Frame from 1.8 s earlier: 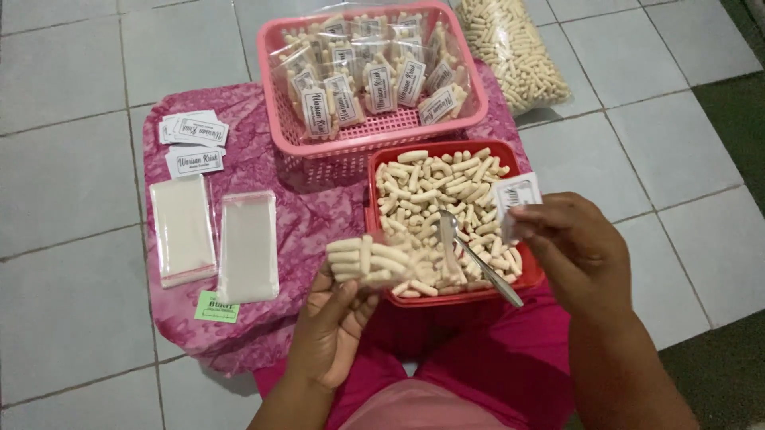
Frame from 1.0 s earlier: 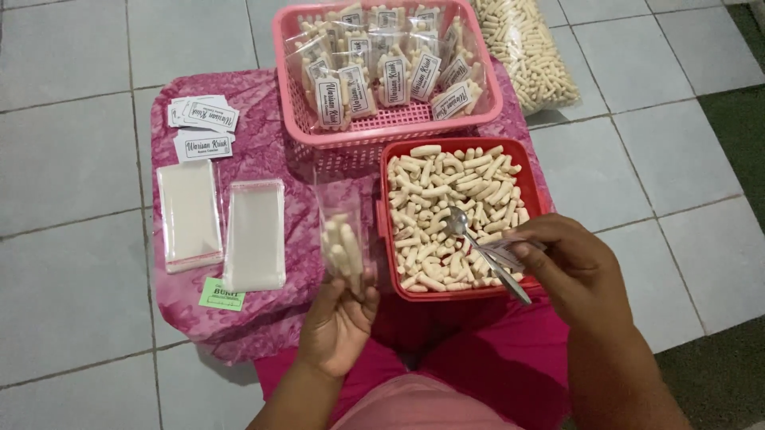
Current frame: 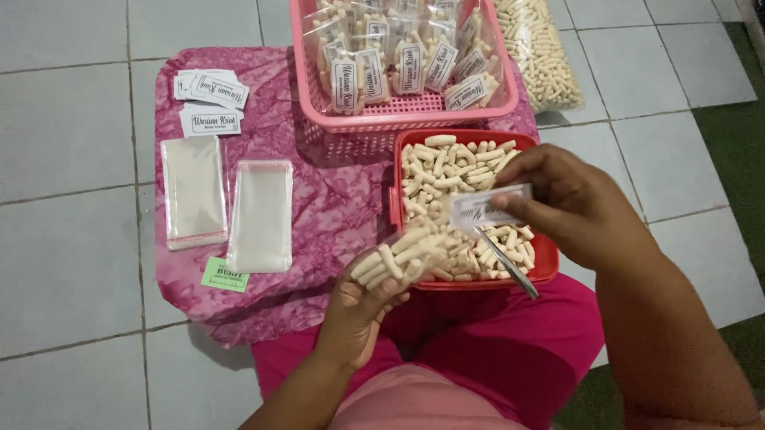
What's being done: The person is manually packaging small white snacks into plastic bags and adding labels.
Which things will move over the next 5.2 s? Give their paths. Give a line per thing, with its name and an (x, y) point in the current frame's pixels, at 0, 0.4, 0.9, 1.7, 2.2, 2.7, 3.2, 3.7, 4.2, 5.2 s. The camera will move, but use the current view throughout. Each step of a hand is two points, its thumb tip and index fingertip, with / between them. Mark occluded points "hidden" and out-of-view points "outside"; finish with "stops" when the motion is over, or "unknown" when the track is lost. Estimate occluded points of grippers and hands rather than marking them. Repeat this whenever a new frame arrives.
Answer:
small clear bag of white snacks: (397, 259) (399, 267) (396, 269) (397, 271) (399, 287) (396, 277) (397, 274) stops
white printed paper label: (490, 208) (457, 240) (445, 248) (452, 255) (461, 275) (437, 272) (439, 265) (439, 263) (462, 261) (445, 259)
left hand: (397, 287)/(394, 247) (405, 293)/(400, 247) (405, 296)/(397, 252) (406, 298)/(403, 255) (414, 316)/(408, 270) (412, 304)/(407, 259) (410, 304)/(403, 264) (412, 298)/(410, 261) (414, 299)/(412, 257) (410, 293)/(405, 249)
right hand: (507, 207)/(502, 185) (472, 227)/(464, 223) (472, 230)/(448, 221) (500, 244)/(475, 245) (537, 252)/(483, 266) (505, 296)/(462, 274) (499, 261)/(461, 267) (502, 254)/(461, 269) (517, 232)/(479, 263) (486, 263)/(457, 272)

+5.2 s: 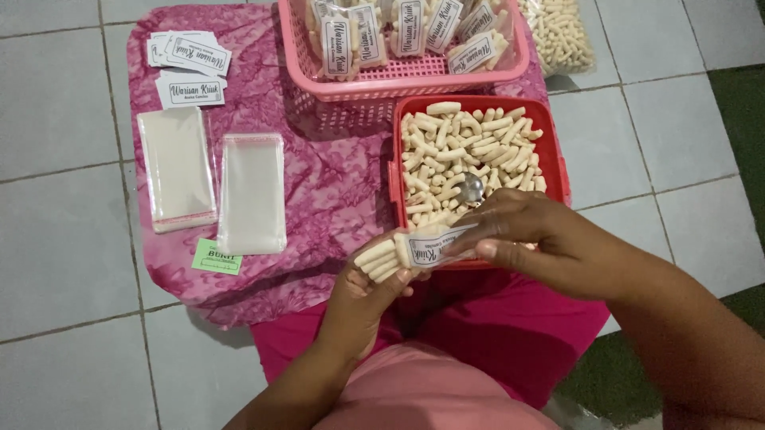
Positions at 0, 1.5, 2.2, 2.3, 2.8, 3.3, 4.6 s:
small clear bag of white snacks: (393, 256) (388, 266) (400, 268) (401, 268) (404, 271) (404, 273) (303, 237)
white printed paper label: (442, 245) (427, 250) (425, 248) (426, 246) (429, 257) (431, 256) (426, 206)
left hand: (405, 278)/(400, 232) (404, 281)/(398, 242) (377, 269)/(401, 233) (377, 269)/(400, 232) (381, 268)/(409, 236) (379, 272)/(404, 234) (306, 258)/(297, 231)
right hand: (486, 250)/(455, 258) (464, 279)/(448, 256) (461, 259)/(428, 252) (462, 255)/(432, 245) (479, 262)/(437, 252) (470, 254)/(452, 251) (479, 232)/(460, 212)

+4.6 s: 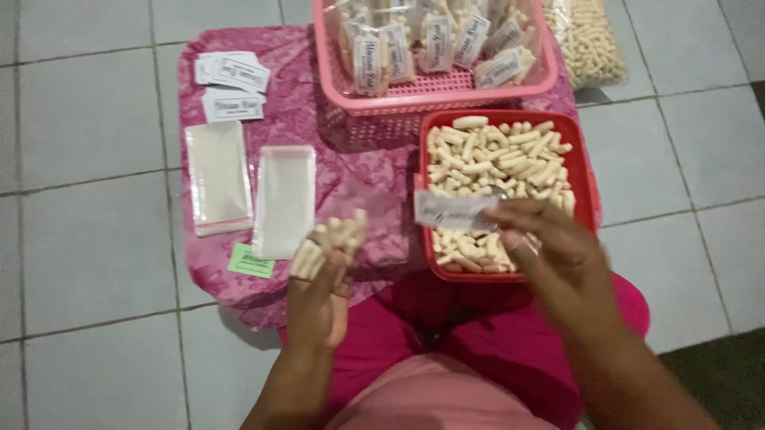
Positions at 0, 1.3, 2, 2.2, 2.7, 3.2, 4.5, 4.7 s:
small clear bag of white snacks: (333, 239) (394, 278) (388, 269) (387, 271) (384, 268) (382, 265) (406, 273) (407, 273)
white printed paper label: (455, 211) (346, 213) stops
left hand: (337, 259)/(328, 233) (380, 302)/(380, 263) (376, 277)/(373, 251) (381, 278)/(380, 252) (390, 281)/(382, 251) (390, 275)/(385, 249) (406, 291)/(402, 256) (408, 291)/(401, 251)
right hand: (508, 239)/(488, 219) (412, 295)/(405, 265) (415, 278)/(406, 241) (417, 276)/(409, 255) (416, 282)/(411, 250) (410, 295)/(406, 253) (420, 263)/(415, 234) (428, 265)/(418, 227)

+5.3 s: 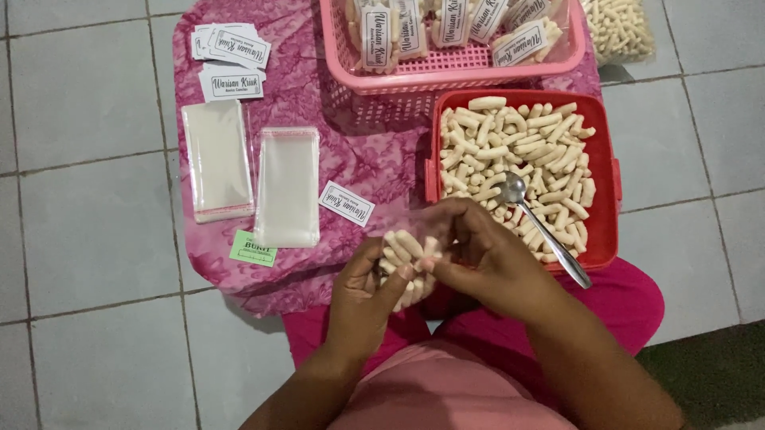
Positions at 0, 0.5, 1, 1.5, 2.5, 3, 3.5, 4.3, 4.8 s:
small clear bag of white snacks: (410, 263) (415, 261) (407, 264) (422, 272) (422, 275) (420, 273) (424, 268) (429, 283) (431, 282)
left hand: (408, 274)/(406, 246) (412, 278)/(408, 245) (402, 272)/(402, 247) (413, 285)/(414, 253) (420, 282)/(422, 246) (424, 295)/(421, 253) (418, 290)/(414, 251) (411, 280)/(426, 263) (411, 282)/(424, 263)
right hand: (429, 271)/(420, 222) (428, 283)/(412, 233) (439, 267)/(427, 249) (473, 237)/(460, 217) (460, 285)/(447, 273) (459, 266)/(459, 241) (466, 261)/(461, 229) (458, 297)/(439, 267) (529, 249)/(492, 252)

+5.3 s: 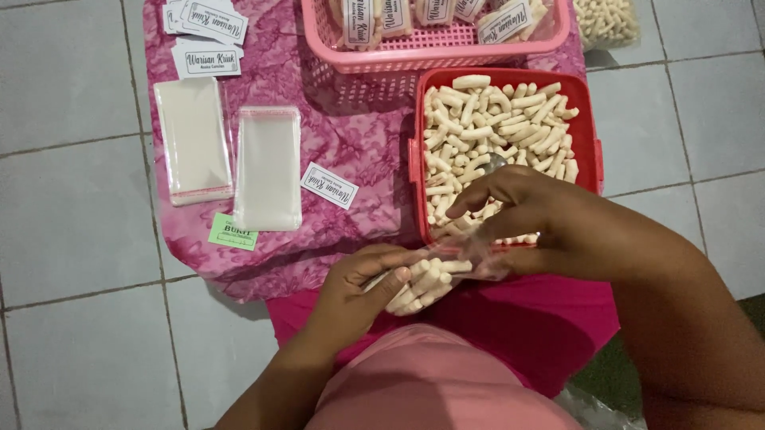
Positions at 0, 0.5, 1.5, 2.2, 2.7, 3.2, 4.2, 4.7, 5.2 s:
small clear bag of white snacks: (426, 279) (427, 282) (426, 280) (417, 262) (419, 263) (421, 266) (426, 289) (454, 312) (477, 345)
left hand: (407, 277)/(421, 260) (410, 279)/(425, 261) (410, 277)/(426, 255) (409, 268)/(415, 241) (410, 268)/(418, 240) (412, 265)/(423, 239) (436, 303)/(437, 250) (446, 321)/(442, 289) (476, 364)/(474, 339)
right hand: (488, 278)/(474, 261) (480, 272)/(470, 248) (460, 257)/(478, 243) (459, 268)/(463, 240) (460, 264)/(455, 238) (457, 259)/(451, 224) (459, 277)/(442, 268) (476, 337)/(481, 290) (486, 369)/(490, 326)

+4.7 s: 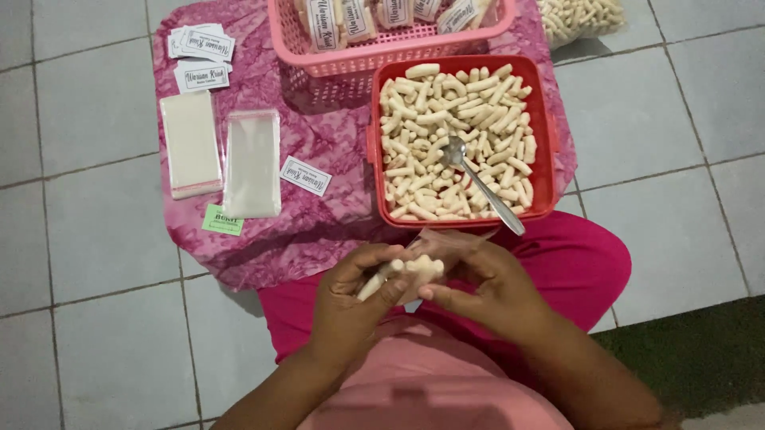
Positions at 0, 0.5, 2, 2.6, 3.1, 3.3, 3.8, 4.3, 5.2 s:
small clear bag of white snacks: (406, 275) (426, 303) (372, 312) (356, 328) (349, 336) (361, 330) (393, 299) (321, 271) (157, 234)
left hand: (402, 286)/(397, 256) (429, 324)/(422, 296) (369, 325)/(369, 301) (344, 328)/(349, 305) (343, 319)/(344, 297) (355, 314)/(356, 291) (383, 300)/(378, 272) (332, 286)/(313, 279) (146, 242)/(161, 222)
right hand: (428, 298)/(424, 249) (438, 327)/(433, 282) (380, 324)/(369, 292) (357, 321)/(340, 295) (355, 315)/(351, 306) (357, 313)/(362, 301) (421, 295)/(411, 276) (453, 280)/(443, 235) (571, 161)/(561, 160)

